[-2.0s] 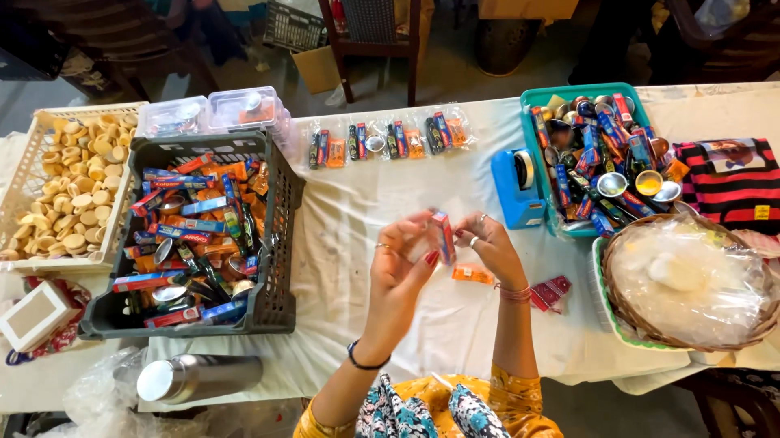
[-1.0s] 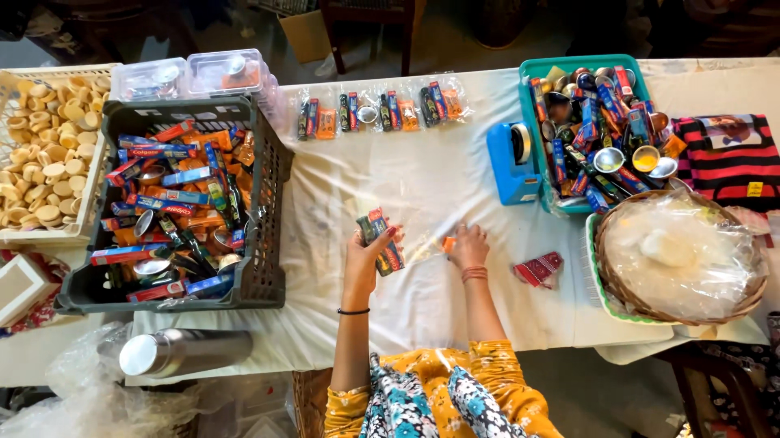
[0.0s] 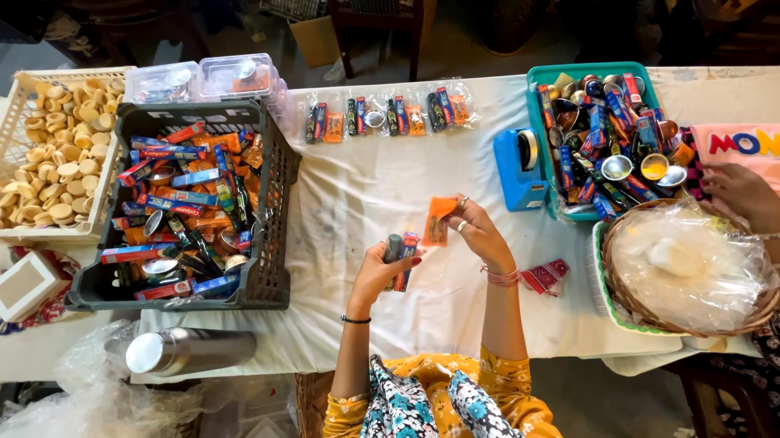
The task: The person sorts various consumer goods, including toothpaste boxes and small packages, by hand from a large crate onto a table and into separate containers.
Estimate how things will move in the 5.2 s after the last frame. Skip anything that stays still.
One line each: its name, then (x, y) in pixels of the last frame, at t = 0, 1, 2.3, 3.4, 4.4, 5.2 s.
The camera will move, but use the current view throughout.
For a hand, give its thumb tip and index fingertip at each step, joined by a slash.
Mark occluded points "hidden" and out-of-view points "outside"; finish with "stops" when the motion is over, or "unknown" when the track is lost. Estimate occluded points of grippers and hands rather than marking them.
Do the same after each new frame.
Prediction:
toothpaste box and small dark bottle bundle: (401, 260) (396, 267) (387, 247) (359, 117) stops
orange sachet in clear pouch: (439, 221) (423, 250) (411, 243) (377, 119) stops
left hand: (419, 261)/(418, 251) (406, 259)/(408, 248) (364, 246)/(369, 236) (373, 284)/(340, 271) (368, 288)/(338, 273) (369, 280)/(338, 268)
right hand: (448, 218)/(439, 206) (432, 229)/(435, 226) (431, 246)/(418, 239) (396, 126)/(392, 123) (442, 131)/(466, 114) (430, 225)/(439, 202)

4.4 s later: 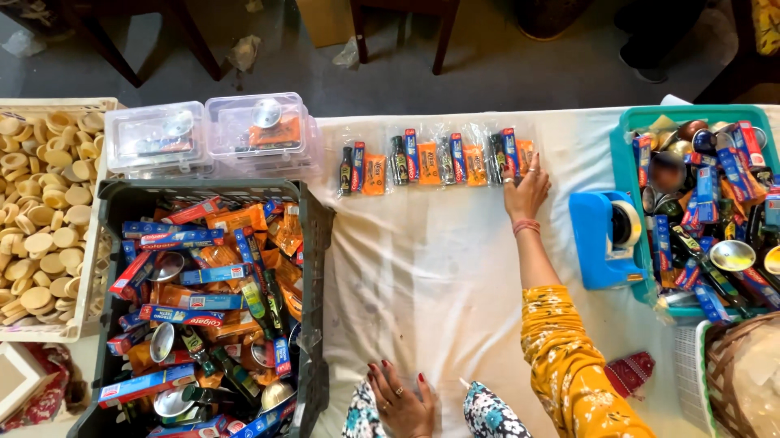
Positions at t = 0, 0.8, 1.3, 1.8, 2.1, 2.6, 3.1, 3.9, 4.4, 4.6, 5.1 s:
small dark bottle with green label: (255, 302) (255, 302) hidden hidden hidden hidden hidden (465, 360) (476, 367) stops
left hand: (417, 376)/(384, 364) (419, 369)/(385, 359) (432, 373)/(399, 352) (274, 284)/(262, 276) (279, 277)/(246, 277) (234, 287)/(227, 286) (273, 292)/(241, 291) (472, 361)/(448, 336) (259, 364)/(216, 364) (275, 357)/(250, 340) (288, 336)/(266, 316)
right hand: (504, 172)/(536, 152) (494, 302)/(507, 277) (547, 393)/(560, 371) (549, 392)/(557, 373) (542, 389)/(550, 370) (542, 388)/(551, 369) (542, 387)/(550, 369) (548, 387)/(559, 370) (584, 343)/(586, 331) (691, 276)/(727, 266) (708, 246)/(752, 234)

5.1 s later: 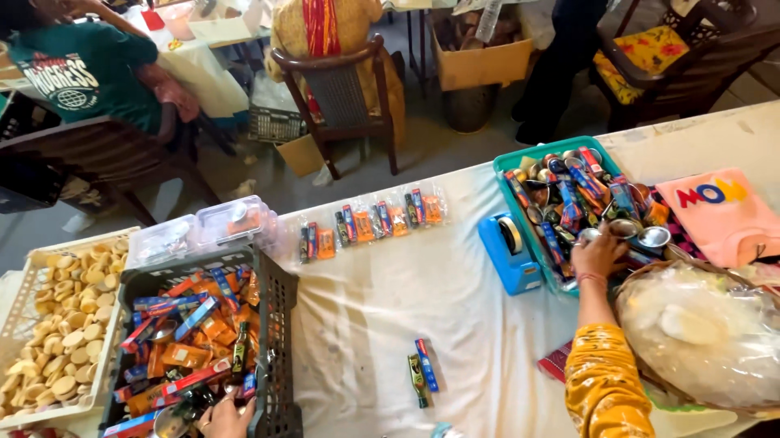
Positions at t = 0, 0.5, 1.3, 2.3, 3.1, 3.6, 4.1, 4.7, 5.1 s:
blue and red toothpaste box: (427, 365) (427, 365) (358, 378) (341, 398) stops
small dark bottle with green label: (417, 380) (417, 380) (349, 386) (340, 416) stops
small shiny metal bowl: (590, 237) (560, 253) (440, 345) (424, 371) (425, 389) (422, 396) (419, 397) (416, 397) (400, 392)
red patterned cloth: (555, 363) (555, 363) (561, 350) (489, 356) (461, 358) (435, 369) (433, 368) (444, 383) (445, 364)
left hand: (258, 399)/(238, 385) (214, 388)/(213, 378) (376, 404)/(378, 381) (417, 360)/(423, 354) (435, 378)/(438, 377) (417, 368)/(426, 371) (431, 372)/(434, 375) (417, 377)/(425, 374) (389, 367)/(395, 361)
right hand: (582, 239)/(606, 221) (555, 256)/(567, 238) (520, 360)/(532, 340) (504, 346)/(495, 336) (487, 356)/(457, 353) (473, 373)/(464, 346) (458, 376)/(454, 368) (475, 362)/(463, 359) (472, 362)/(478, 354)

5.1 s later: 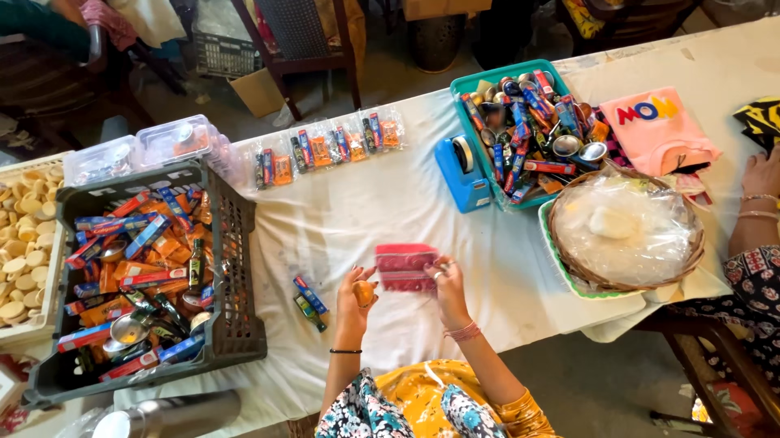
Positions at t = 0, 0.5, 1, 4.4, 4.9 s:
small shiny metal bowl: (364, 292) hidden hidden (396, 306) (392, 308)
red patterned cloth: (406, 268) (380, 280) (380, 285) (384, 302) (380, 303)
left hand: (354, 271)/(360, 267) (358, 273)/(378, 266) (362, 274)/(381, 268) unknown
right hand: (431, 266)/(437, 261) (389, 294)/(380, 284) (387, 308)/(376, 292) (404, 294)/(391, 293) (399, 295)/(387, 294)

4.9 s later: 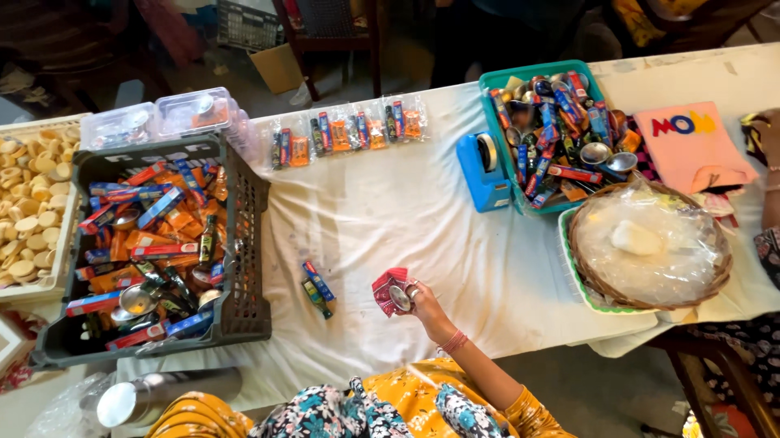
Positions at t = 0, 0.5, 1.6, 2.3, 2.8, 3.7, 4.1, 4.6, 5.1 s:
small shiny metal bowl: (400, 297) (408, 283) (411, 264) (404, 270) hidden hidden hidden hidden hidden
red patterned cloth: (389, 290) (398, 272) (386, 253) (384, 253) (389, 259) (378, 264) (380, 262) (385, 268) (387, 262)
right hand: (409, 285)/(396, 282) (419, 273)/(404, 262) (407, 256)/(401, 256) (397, 267)/(394, 254) (401, 264)/(396, 258) (390, 276)/(389, 267) (388, 275)/(388, 267) (386, 274)/(393, 265) (392, 270)/(392, 269)

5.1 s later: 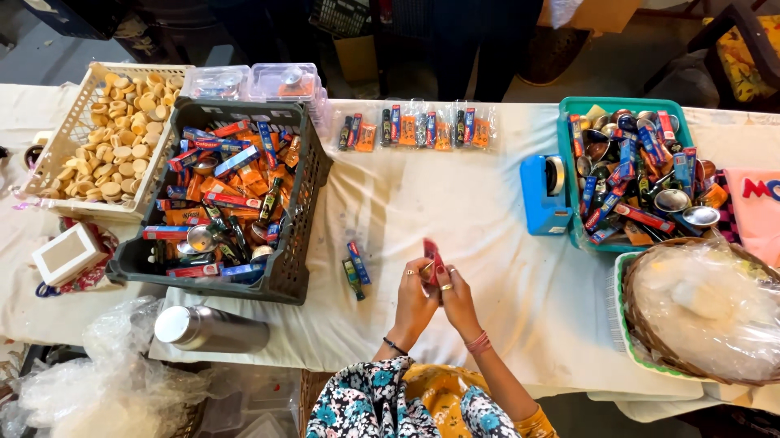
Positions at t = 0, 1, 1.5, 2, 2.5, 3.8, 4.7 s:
blue and red toothpaste box: (358, 263) (358, 263) (358, 263) (358, 263) (358, 263) (355, 259) (449, 260)
red patterned cloth: (434, 263) (439, 260) (434, 270) (413, 276) (447, 275) (469, 272) (433, 275)
left hand: (438, 282)/(428, 263) (427, 269)/(426, 258) (431, 273)/(428, 260) (424, 273)/(428, 258) (443, 289)/(444, 270) (388, 279)/(367, 258) (427, 277)/(431, 264)
right hand: (437, 272)/(436, 271) (447, 273)/(435, 273) (443, 279)/(441, 253) (425, 286)/(429, 254) (455, 271)/(446, 257) (475, 282)/(471, 267) (450, 274)/(443, 261)

